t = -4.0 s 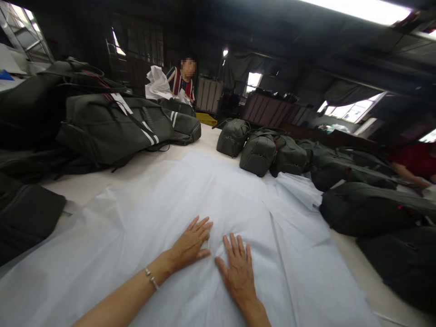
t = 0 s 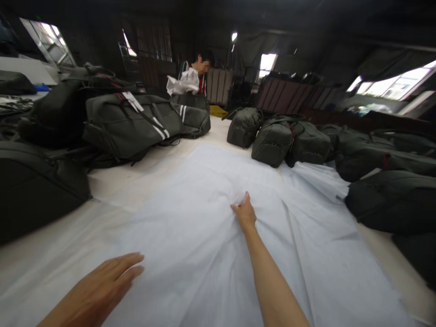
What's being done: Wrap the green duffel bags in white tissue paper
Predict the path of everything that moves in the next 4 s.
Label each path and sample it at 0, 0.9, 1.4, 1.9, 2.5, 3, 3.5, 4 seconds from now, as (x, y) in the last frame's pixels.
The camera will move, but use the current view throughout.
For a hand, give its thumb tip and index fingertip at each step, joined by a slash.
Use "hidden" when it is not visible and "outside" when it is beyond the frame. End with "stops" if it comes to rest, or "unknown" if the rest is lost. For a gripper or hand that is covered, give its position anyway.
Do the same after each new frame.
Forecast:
white translucent tissue wrapping sheet: (198, 234) (182, 267) (176, 320) outside outside hidden hidden hidden
right hand: (234, 205)/(248, 193) (237, 205)/(244, 198) (249, 208)/(253, 198) unknown

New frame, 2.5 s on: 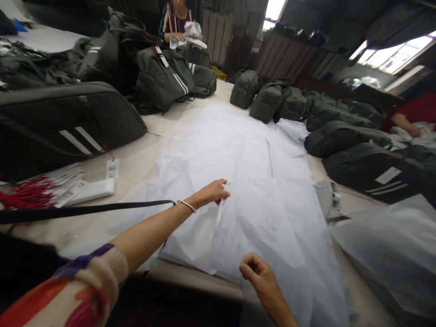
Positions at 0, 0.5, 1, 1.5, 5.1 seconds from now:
white translucent tissue wrapping sheet: (204, 186) (198, 192) (198, 212) (194, 213) (222, 154)
left hand: (228, 196)/(231, 189) (211, 211)/(217, 190) (152, 270)/(174, 257) (160, 279)/(182, 262) unknown
right hand: (241, 266)/(242, 269) (218, 268)/(216, 276) (224, 308)/(228, 291) (247, 287)/(253, 282) (236, 151)/(240, 143)

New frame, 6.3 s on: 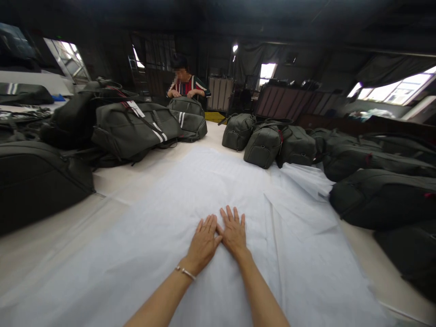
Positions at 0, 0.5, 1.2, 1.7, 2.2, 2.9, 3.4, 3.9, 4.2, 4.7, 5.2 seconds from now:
left hand: (221, 233)/(222, 216) (222, 237)/(220, 219) (222, 238)/(220, 220) (222, 239)/(220, 219) (221, 238)/(221, 221) (222, 243)/(222, 221) (221, 241)/(222, 221) (222, 237)/(219, 217) (222, 236)/(217, 218) (225, 236)/(219, 222) (208, 264)/(209, 254)
right hand: (219, 222)/(221, 210) (335, 291)/(325, 279) outside outside unknown

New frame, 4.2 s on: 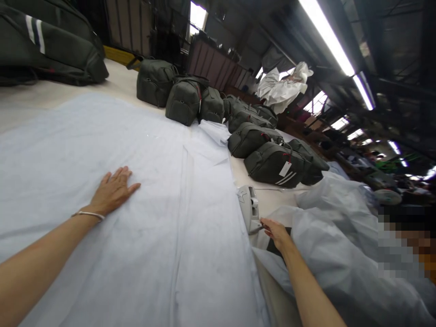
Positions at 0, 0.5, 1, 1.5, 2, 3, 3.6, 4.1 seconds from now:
left hand: (135, 185)/(128, 172) (136, 181)/(130, 174) (115, 207)/(117, 200) (115, 243)/(113, 221) (90, 255)/(88, 222) (94, 273)/(100, 233) (101, 267)/(105, 228) (100, 266)/(105, 225)
right hand: (261, 218)/(262, 221) (259, 232)/(263, 235) (197, 208)/(201, 210) (109, 191)/(123, 193) (115, 189)/(128, 193) (113, 195)/(124, 197) (124, 194)/(137, 194) (117, 167)/(128, 156)

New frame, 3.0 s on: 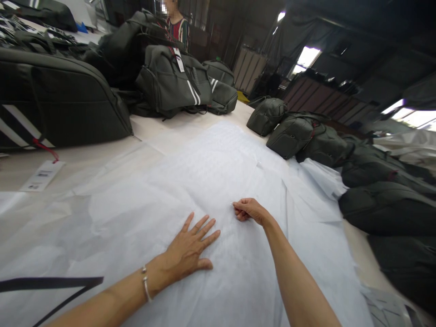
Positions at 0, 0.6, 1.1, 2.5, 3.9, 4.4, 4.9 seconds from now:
white translucent tissue wrapping sheet: (201, 223) (201, 223) (201, 223) (201, 223) (178, 267) (175, 266) (163, 269)
left hand: (211, 266)/(220, 233) (215, 264)/(222, 230) (218, 265)/(225, 228) outside outside outside outside/(138, 314)
right hand: (231, 204)/(237, 209) (234, 205)/(243, 211) (233, 179)/(240, 172) outside unknown

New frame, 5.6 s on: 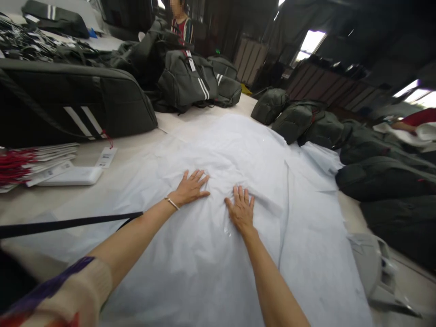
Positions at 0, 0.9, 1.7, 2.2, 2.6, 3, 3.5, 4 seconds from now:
white translucent tissue wrapping sheet: (208, 204) (208, 215) (174, 239) (182, 226) (180, 222) (184, 228) (179, 228) (180, 227)
left hand: (208, 193)/(208, 177) (203, 185)/(203, 168) unknown
right hand: (227, 199)/(235, 188) (245, 191)/(252, 181) outside outside outside outside outside outside

